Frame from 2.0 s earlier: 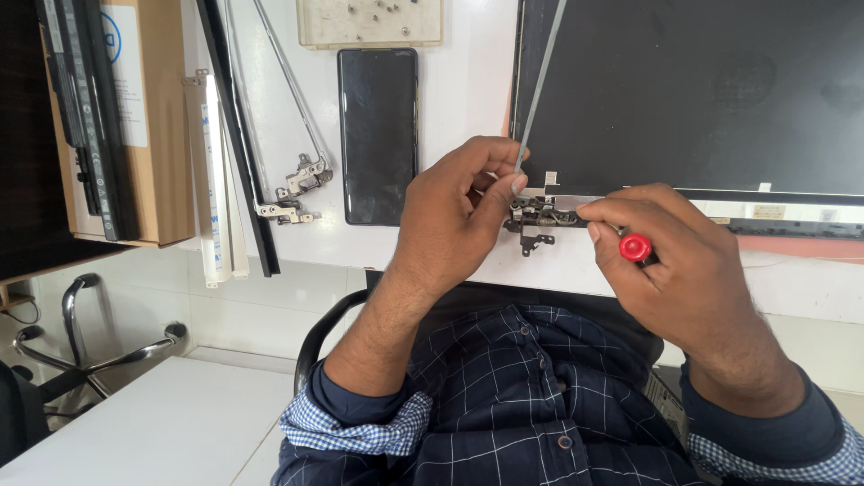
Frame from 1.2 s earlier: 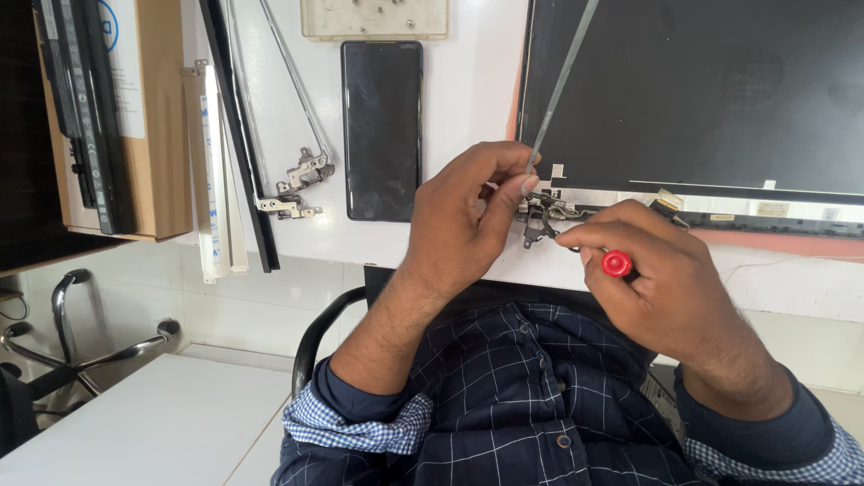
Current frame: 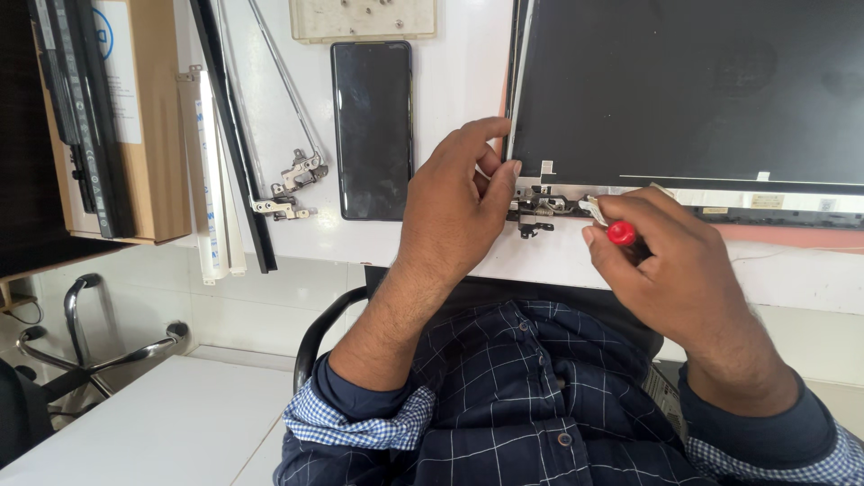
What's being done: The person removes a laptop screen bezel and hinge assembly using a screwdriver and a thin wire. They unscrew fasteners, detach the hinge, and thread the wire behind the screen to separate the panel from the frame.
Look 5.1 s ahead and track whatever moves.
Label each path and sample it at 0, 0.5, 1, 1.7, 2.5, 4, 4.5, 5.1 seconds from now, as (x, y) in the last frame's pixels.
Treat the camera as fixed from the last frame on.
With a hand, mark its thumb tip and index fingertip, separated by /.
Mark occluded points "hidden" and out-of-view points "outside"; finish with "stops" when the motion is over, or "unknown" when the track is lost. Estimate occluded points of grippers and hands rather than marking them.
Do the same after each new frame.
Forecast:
red-capped black screwdriver: (625, 236) (636, 236) (619, 241) (604, 235) (597, 227) (602, 219) (600, 217) (660, 201)
metal hinge with long thin rail: (510, 154) (508, 166) (507, 169) (507, 168) (506, 169) (537, 168) (505, 219) (479, 196)
left hand: (513, 168)/(505, 125) (523, 188)/(501, 128) (524, 190)/(503, 129) (523, 190)/(504, 127) (520, 188)/(504, 121) (538, 194)/(524, 148) (536, 219)/(532, 199) (513, 179)/(512, 164)
right hand: (589, 233)/(597, 205) (591, 226)/(616, 186) (583, 236)/(589, 208) (570, 228)/(581, 206) (578, 213)/(590, 201) (555, 244)/(586, 198) (582, 210)/(598, 196) (612, 201)/(635, 171)

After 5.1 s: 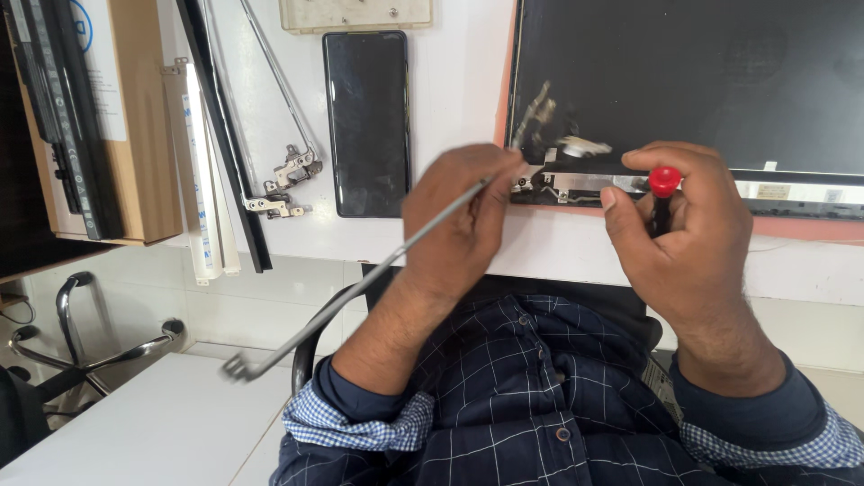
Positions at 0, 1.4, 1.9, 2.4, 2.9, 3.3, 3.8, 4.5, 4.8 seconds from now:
red-capped black screwdriver: (663, 192) (728, 254) (717, 276) (717, 260) (689, 260) (700, 261) (736, 290) (721, 256) (717, 263)
metal hinge with long thin rail: (479, 189) (538, 221) (528, 256) (534, 252) (621, 221) (624, 211) (658, 257) (672, 224) (675, 224)
left hand: (514, 171)/(513, 156) (572, 233)/(580, 199) (592, 257)/(606, 230) (607, 246)/(615, 206) (612, 281)/(594, 275) (617, 277)/(592, 301) (628, 316)/(592, 325) (628, 276)/(575, 305) (623, 275)/(576, 302)
right hand: (614, 192)/(638, 161) (642, 251)/(680, 212) (627, 261)/(627, 242) (631, 250)/(629, 237) (621, 251)/(621, 237) (627, 230)/(638, 219) (637, 267)/(637, 258) (642, 233)/(644, 246) (643, 227)/(650, 250)

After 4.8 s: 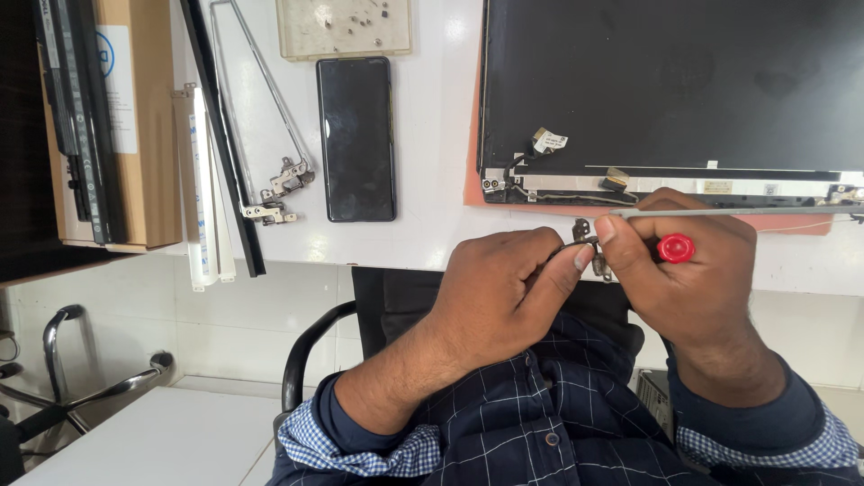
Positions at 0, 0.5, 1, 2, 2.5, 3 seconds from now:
red-capped black screwdriver: (674, 248) (674, 266) (637, 268) (726, 222) outside outside
metal hinge with long thin rail: (632, 213) (639, 213) (629, 191) (539, 22) hidden hidden
left hand: (587, 258)/(549, 289) (599, 246)/(557, 282) (585, 222)/(552, 261) (498, 56)/(473, 106) unknown
right hand: (606, 219)/(615, 242) (608, 221)/(620, 236) (594, 237)/(604, 204) (652, 199)/(672, 148) outside outside

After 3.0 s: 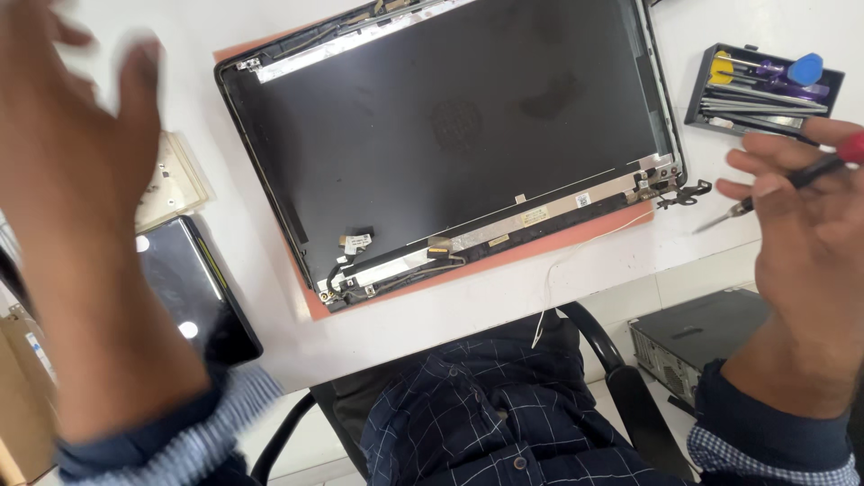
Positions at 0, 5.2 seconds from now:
left hand: (150, 65)/(78, 10) (310, 318)/(266, 292)

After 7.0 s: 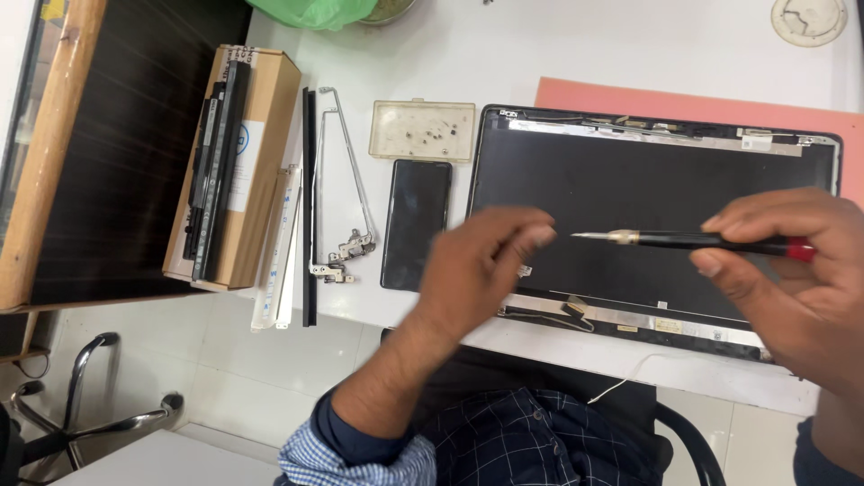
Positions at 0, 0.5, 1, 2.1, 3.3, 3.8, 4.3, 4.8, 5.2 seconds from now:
red-capped black screwdriver: (691, 240) outside outside (849, 411) outside outside outside outside outside
left hand: (541, 225)/(549, 207) (439, 117)/(418, 83) (716, 472)/(719, 440) (754, 445)/(772, 408) (711, 343)/(757, 360) (547, 165)/(556, 149) (507, 209)/(500, 195) (755, 449)/(762, 399) (768, 435)/(786, 406)
right hand: (706, 253)/(742, 229) outside outside outside outside unknown

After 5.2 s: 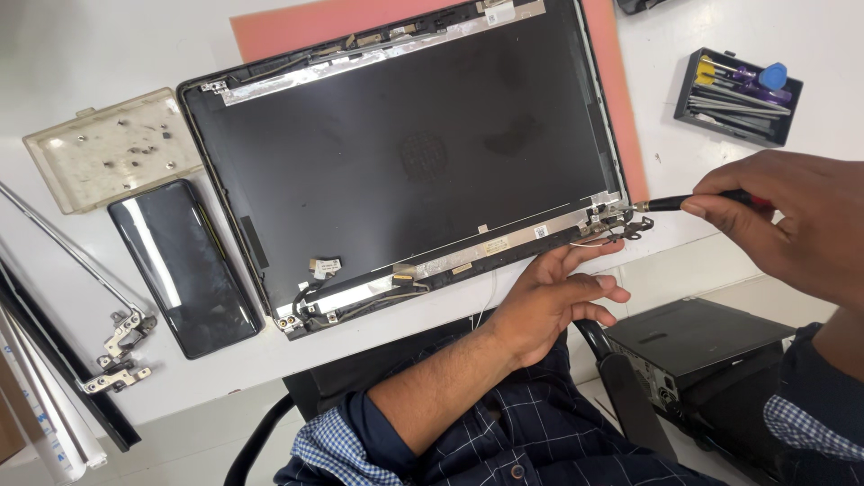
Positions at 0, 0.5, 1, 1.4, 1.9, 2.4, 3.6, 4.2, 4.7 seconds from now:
red-capped black screwdriver: (689, 203) (661, 208) (670, 201) (683, 198) (699, 196) (695, 202) (694, 193) (687, 195) (701, 189)
right hand: (689, 213)/(703, 198) (673, 231)/(678, 207) (685, 202)/(690, 175) (670, 210)/(670, 179) (696, 197)/(710, 179) (694, 200)/(710, 176) (686, 212)/(693, 178) (698, 205)/(713, 170) (700, 205)/(716, 171)

